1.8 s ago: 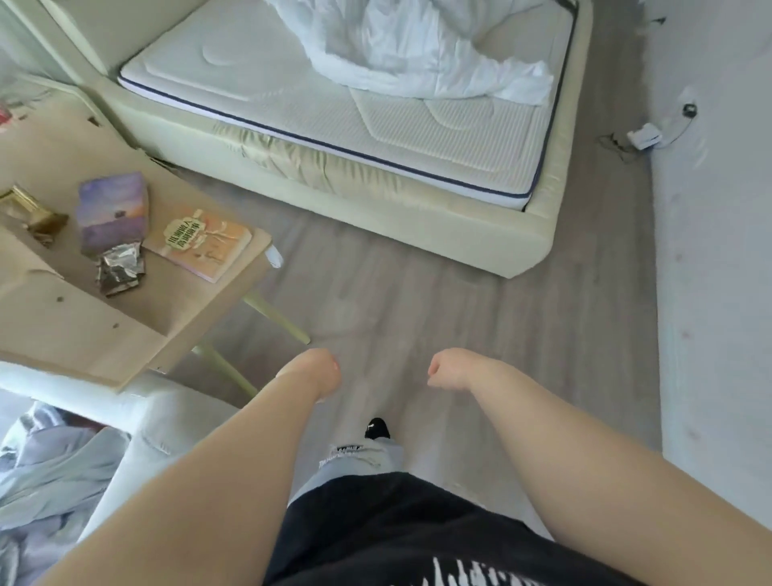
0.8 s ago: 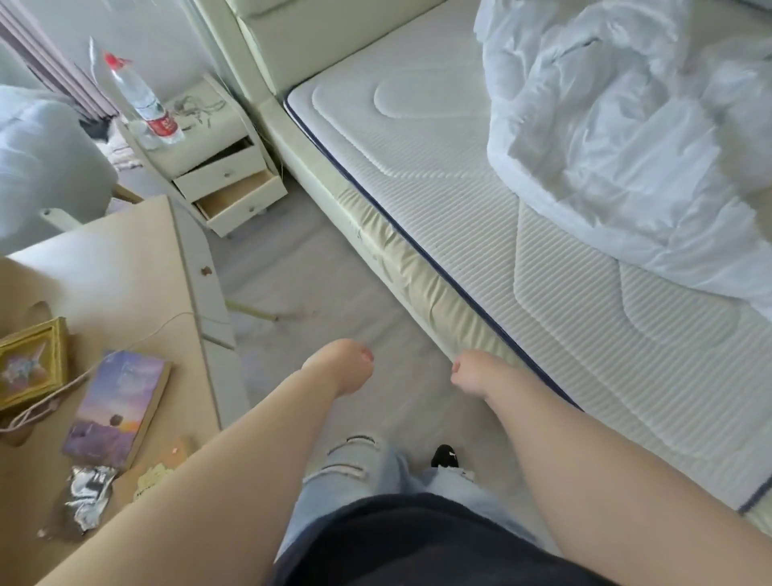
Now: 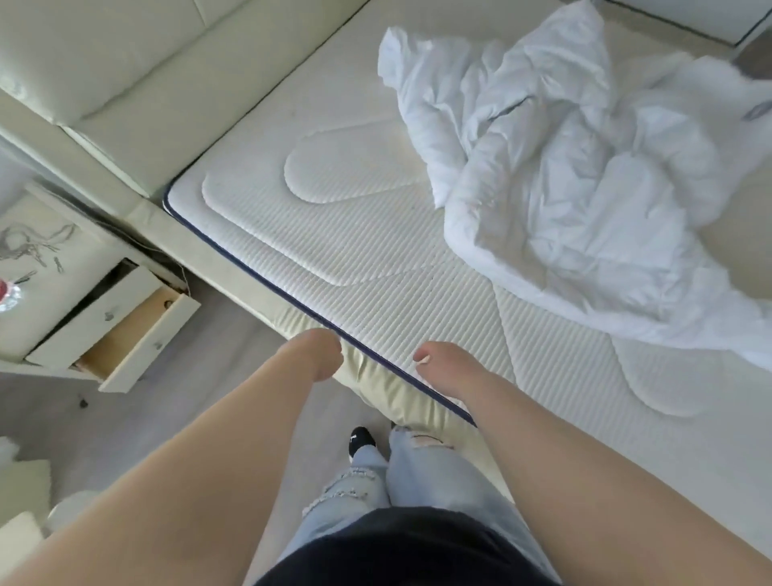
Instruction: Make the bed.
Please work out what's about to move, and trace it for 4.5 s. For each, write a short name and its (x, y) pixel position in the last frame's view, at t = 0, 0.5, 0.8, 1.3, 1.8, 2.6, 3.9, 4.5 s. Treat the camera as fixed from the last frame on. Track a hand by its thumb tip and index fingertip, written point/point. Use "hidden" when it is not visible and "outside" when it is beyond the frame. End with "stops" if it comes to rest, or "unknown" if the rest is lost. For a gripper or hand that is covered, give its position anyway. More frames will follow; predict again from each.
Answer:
white quilted duvet: (585, 187) (585, 187) (585, 187) (585, 187) (585, 187) (489, 186) (502, 143) (540, 93)
left hand: (332, 350)/(332, 348) (340, 251)/(344, 253) (361, 226)/(366, 230) (348, 214)/(354, 219) (418, 208)/(420, 206) (345, 201)/(346, 198) (309, 116)/(313, 124) (354, 24)/(356, 32)
right hand: (424, 362)/(418, 356) (432, 267)/(428, 265) (422, 242)/(419, 241) (408, 227)/(414, 228) (407, 248)/(442, 247) (405, 243)/(440, 242) (379, 121)/(376, 122) (387, 46)/(391, 53)

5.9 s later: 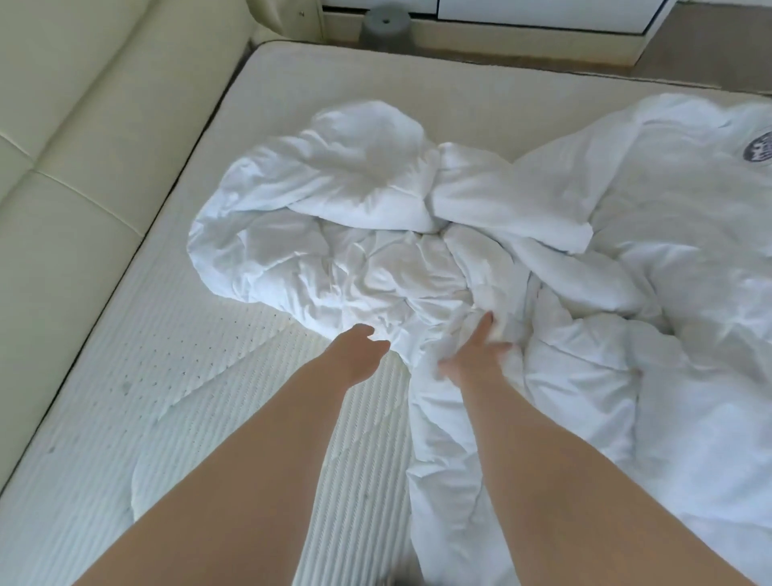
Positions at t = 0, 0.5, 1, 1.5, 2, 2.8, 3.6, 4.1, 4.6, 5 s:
white quilted duvet: (531, 290) (528, 314) (513, 313) (519, 306) (473, 301) (460, 334) (430, 377) (376, 379) (261, 410) (202, 447)
left hand: (382, 341)/(371, 325) (412, 352)/(371, 325) (401, 406)/(382, 409) (345, 432)/(350, 429) (330, 445)/(332, 440) (262, 404)/(258, 408) (257, 475)/(257, 471) (155, 473)/(171, 470) outside outside
right hand: (445, 360)/(489, 315) (386, 457)/(373, 471) (396, 351)/(430, 332) (599, 299)/(610, 284) (421, 360)/(419, 329) (284, 366)/(317, 326) (288, 421)/(274, 439) (193, 537)/(193, 443) outside outside/(111, 534)

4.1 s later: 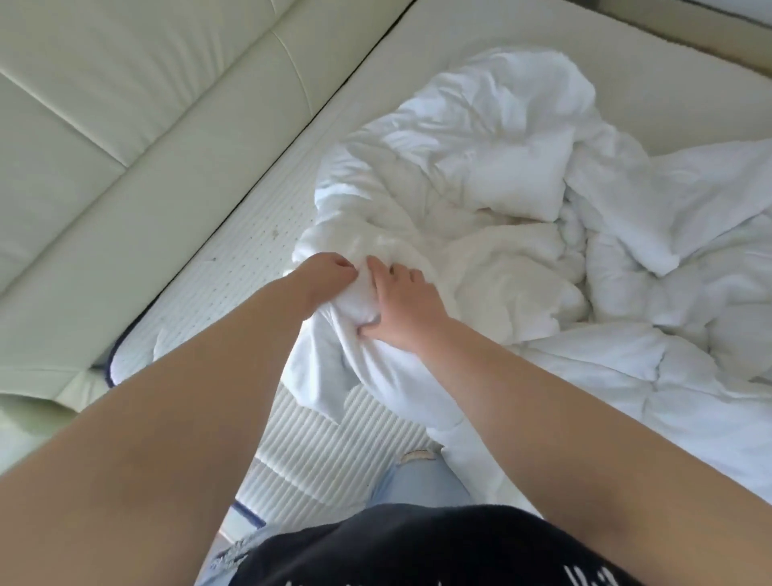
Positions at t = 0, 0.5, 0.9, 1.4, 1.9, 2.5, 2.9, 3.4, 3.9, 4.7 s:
white quilted duvet: (537, 260) (445, 252) (371, 274) (274, 339) (265, 339) (240, 362) (152, 347) (179, 313) (191, 275) (236, 309)
left hand: (354, 270)/(358, 276) (241, 368)/(261, 381) (155, 380)/(144, 381) (109, 414)/(111, 431) (112, 400)/(113, 393) (53, 448)/(52, 443) outside outside (73, 374)/(72, 375) (67, 387)/(73, 391)
right hand: (363, 324)/(374, 265) (277, 316)/(261, 310) (269, 360)/(278, 317) (208, 448)/(227, 420) (187, 449)/(205, 456) (154, 467)/(172, 440) (53, 395)/outside (133, 410)/(136, 376) (148, 267)/(151, 252) (200, 366)/(206, 356)

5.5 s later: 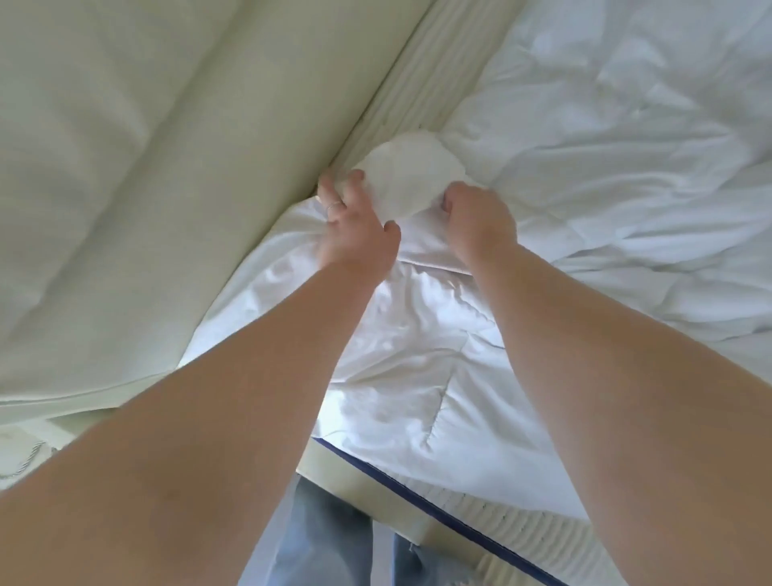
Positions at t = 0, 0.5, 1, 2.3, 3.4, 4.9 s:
white quilted duvet: (567, 224) (532, 171) (464, 232) (603, 323) (603, 360) (540, 339)
left hand: (385, 226)/(362, 177) (376, 244)/(358, 171) (367, 225)/(363, 172) (389, 473)/(397, 445) (458, 441)/(457, 428) (281, 349)/(225, 330)
right hand: (460, 212)/(451, 204) (452, 161)/(450, 150) (402, 85)/(430, 32) (619, 503)/(604, 489) (595, 546)/(594, 524) (511, 539)/(516, 525)

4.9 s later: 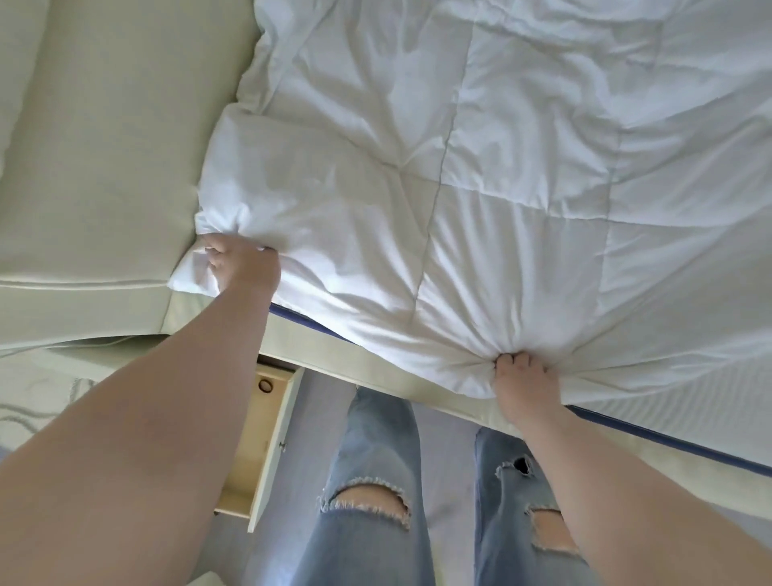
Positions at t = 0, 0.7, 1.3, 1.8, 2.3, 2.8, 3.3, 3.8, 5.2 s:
white quilted duvet: (495, 181) (534, 213) (690, 198) (707, 215) (722, 256) (687, 274) (757, 278) outside outside
left hand: (259, 251)/(203, 245) (308, 342)/(282, 337) (619, 403)/(667, 366) (644, 360)/(645, 353) (661, 423)/(655, 386) (668, 456)/(666, 452) (695, 473)/(677, 449) outside outside
right hand: (506, 374)/(511, 365) (534, 397)/(515, 370) (740, 366)/(734, 356) outside outside (770, 468)/(761, 480) outside outside outside

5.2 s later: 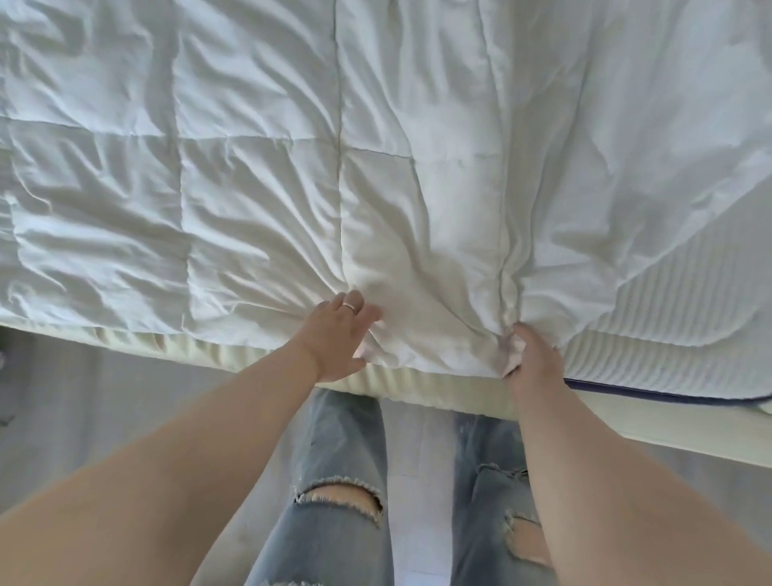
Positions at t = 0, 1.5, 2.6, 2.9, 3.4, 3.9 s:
white quilted duvet: (362, 151) (479, 168) (552, 217) (534, 233) (593, 218) (645, 206)
left hand: (366, 356)/(375, 312) (595, 346)/(576, 298) (690, 329)/(654, 259) (684, 323)/(654, 257) (696, 328)/(663, 256) outside
right hand: (505, 327)/(512, 329) (721, 344)/(711, 357) (701, 244)/(695, 239) (686, 242)/(678, 239) (708, 245)/(714, 241) outside

